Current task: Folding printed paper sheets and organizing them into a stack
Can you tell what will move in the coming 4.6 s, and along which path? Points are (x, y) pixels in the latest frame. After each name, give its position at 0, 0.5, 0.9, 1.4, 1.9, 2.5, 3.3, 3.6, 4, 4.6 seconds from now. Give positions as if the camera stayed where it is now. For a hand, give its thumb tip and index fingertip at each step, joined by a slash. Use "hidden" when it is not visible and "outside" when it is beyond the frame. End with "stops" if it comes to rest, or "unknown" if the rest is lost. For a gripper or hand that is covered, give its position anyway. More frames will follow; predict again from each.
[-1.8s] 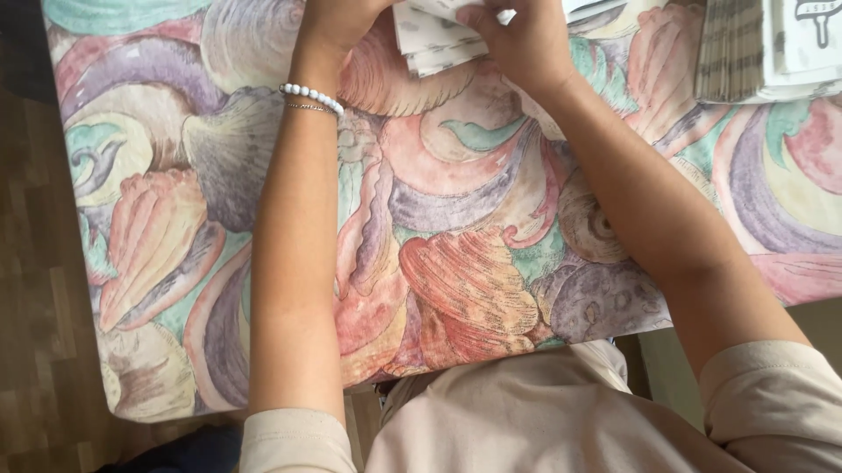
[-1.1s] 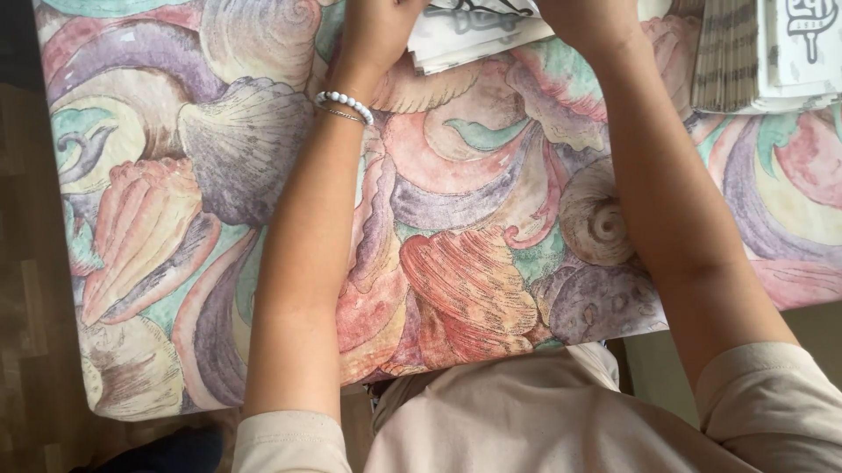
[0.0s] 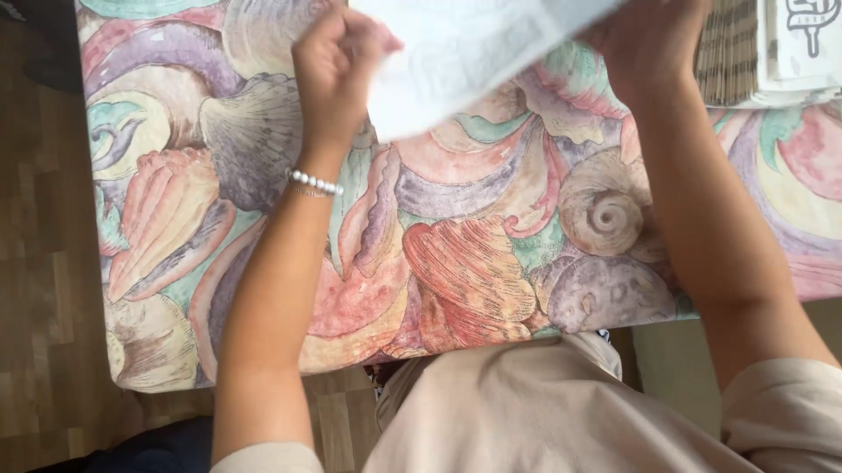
printed shawarma wrapper paper: (480, 55) (496, 81) (508, 78) (509, 71) (500, 75) (501, 72) (509, 67) (502, 68) (485, 67) (544, 150)
left hand: (374, 28)/(395, 44) (386, 80)/(327, 28) (409, 94)/(392, 63) (404, 98)/(406, 84) (395, 94)/(382, 68) (401, 96)/(397, 77) (401, 96)/(404, 79) (394, 92)/(393, 72) (401, 98)/(401, 75) (442, 207)/(429, 172)
right hand: outside (586, 49)/(594, 44) (587, 61)/(624, 16) (586, 63)/(616, 28) (585, 69)/(615, 29) (582, 68)/(608, 43) (573, 75)/(598, 42) (574, 75)/(591, 47) unknown

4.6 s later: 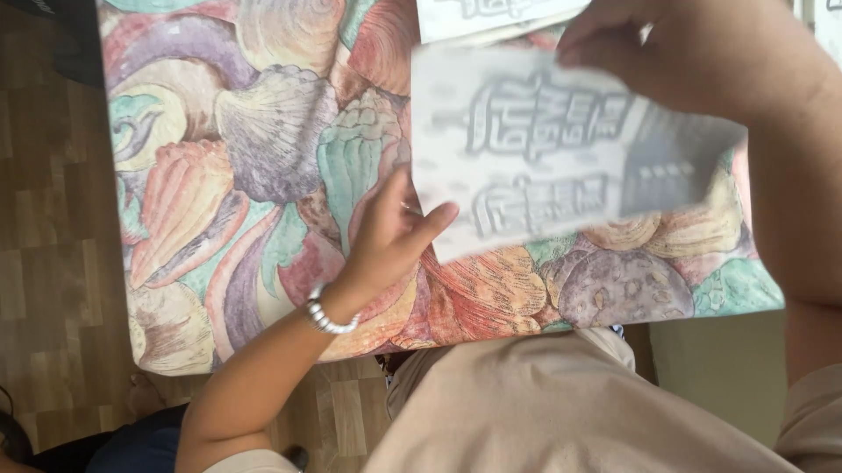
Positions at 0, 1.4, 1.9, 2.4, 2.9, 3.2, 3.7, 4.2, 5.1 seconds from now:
printed shawarma wrapper paper: (559, 151) (525, 199) (521, 206) (520, 206) (521, 203) (525, 204) (535, 204) (531, 205) (539, 200)
left hand: (454, 210)/(441, 173) (449, 122)/(430, 127) (449, 127)/(446, 128) (450, 128)/(435, 133) (416, 129)/(445, 118) (443, 151)/(464, 120) (438, 152)/(471, 118) (446, 150)/(490, 130) (459, 159)/(498, 127)
right hand: (579, 50)/(572, 49) (523, 121)/(497, 118) (519, 136)/(484, 128) (517, 125)/(457, 126) (514, 124)/(454, 124) (532, 127)/(498, 138) (606, 131)/(564, 123) (597, 134)/(531, 126) (641, 150)/(621, 142)

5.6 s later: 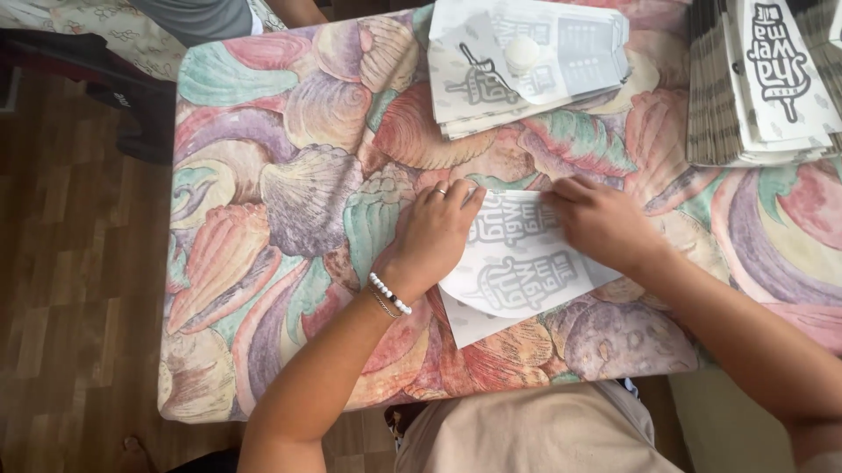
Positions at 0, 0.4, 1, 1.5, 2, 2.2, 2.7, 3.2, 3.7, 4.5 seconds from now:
printed shawarma wrapper paper: (526, 256) (526, 252) (529, 253) (527, 256) (536, 248) (604, 205) (555, 167) (573, 217) (562, 212) (564, 233)
left hand: (464, 211)/(482, 190) (466, 211)/(487, 192) (460, 209)/(481, 194) (466, 210)/(485, 195) (544, 210)/(535, 196) (561, 183)/(556, 177) (511, 223)/(508, 209) (479, 213)/(468, 186) (456, 210)/(461, 205) (473, 278)/(478, 274)
right hand: (562, 214)/(553, 208) (575, 214)/(571, 212) (611, 208)/(610, 213) (592, 212)/(597, 214) (667, 164)/(665, 149) (757, 159)/(755, 96) (603, 163)/(603, 167) (551, 176)/(566, 180) (521, 279)/(520, 283) (526, 294)/(516, 289)

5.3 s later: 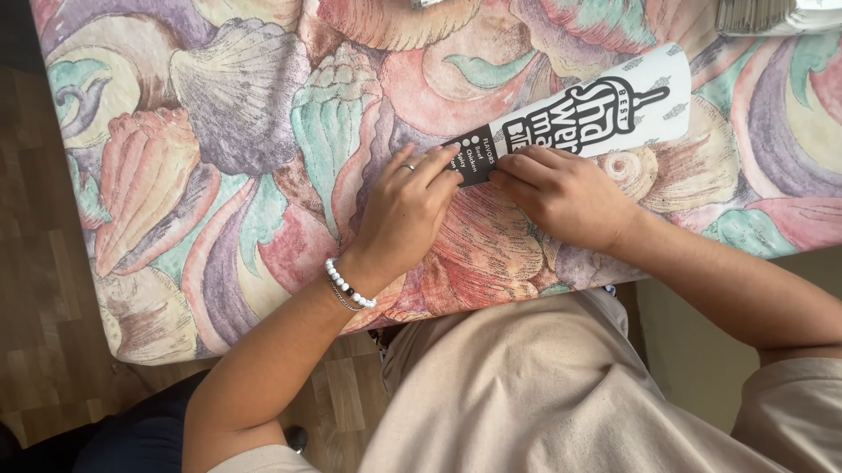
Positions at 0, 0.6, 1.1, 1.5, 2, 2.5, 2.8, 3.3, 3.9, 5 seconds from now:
left hand: (452, 185)/(459, 181) (445, 185)/(458, 185) (435, 188)/(447, 192) (452, 184)/(460, 175) (454, 183)/(462, 181) (455, 177)/(463, 176) (464, 177)/(473, 167) (460, 178)/(472, 167) (468, 197)/(508, 171) (470, 175)/(505, 160)
right hand: (504, 183)/(502, 179) (529, 177)/(536, 169) (532, 175)/(536, 169) (560, 170)/(560, 164) (608, 154)/(599, 149) (602, 156)/(597, 149) (514, 146)/(510, 143) (555, 101)/(570, 111) (589, 163)/(582, 163) (625, 124)/(587, 102)

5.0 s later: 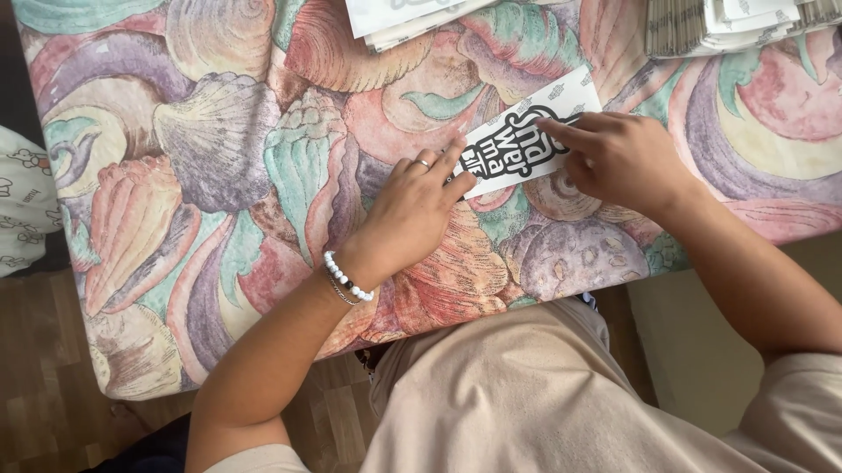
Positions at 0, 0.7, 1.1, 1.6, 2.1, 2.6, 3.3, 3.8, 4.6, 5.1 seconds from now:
printed shawarma wrapper paper: (520, 145) (523, 143) (520, 142) (519, 143) (515, 141) (519, 157) (551, 155) (620, 89) outside outside
printed shawarma wrapper paper: (408, 11) (408, 11) (408, 11) (408, 11) (408, 11) (408, 11) (408, 11) outside outside outside
left hand: (436, 199)/(467, 184) (444, 209)/(504, 176) (441, 202)/(462, 177) (430, 206)/(444, 182) (471, 163)/(458, 153) (467, 164)/(467, 153) (528, 143)/(523, 138) (396, 32)/outside (377, 26)/(375, 26) (373, 29)/outside
right hand: (575, 144)/(538, 126) (619, 76)/(590, 76) (596, 172)/(577, 176) (493, 150)/(467, 139) (521, 125)/(512, 91) (493, 139)/(511, 130) (574, 143)/(587, 121) unknown

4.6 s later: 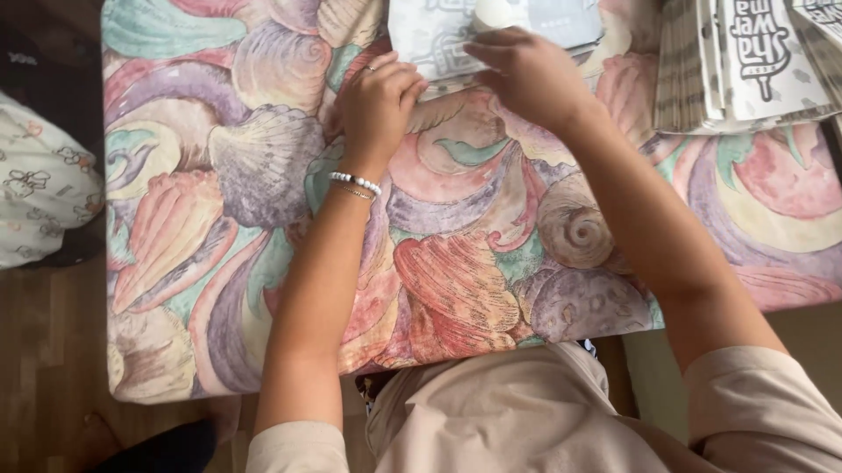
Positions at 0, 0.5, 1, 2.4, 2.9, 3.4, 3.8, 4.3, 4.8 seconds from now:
printed shawarma wrapper paper: (480, 33) (486, 37) (494, 34) hidden (468, 32) (447, 72) (468, 93) (490, 93) (493, 98)
left hand: (425, 81)/(423, 81) (419, 82)/(413, 45) (429, 65)/(426, 57) unknown
right hand: (472, 70)/(458, 52) (500, 33)/(491, 49) (448, 63)/(451, 59) unknown

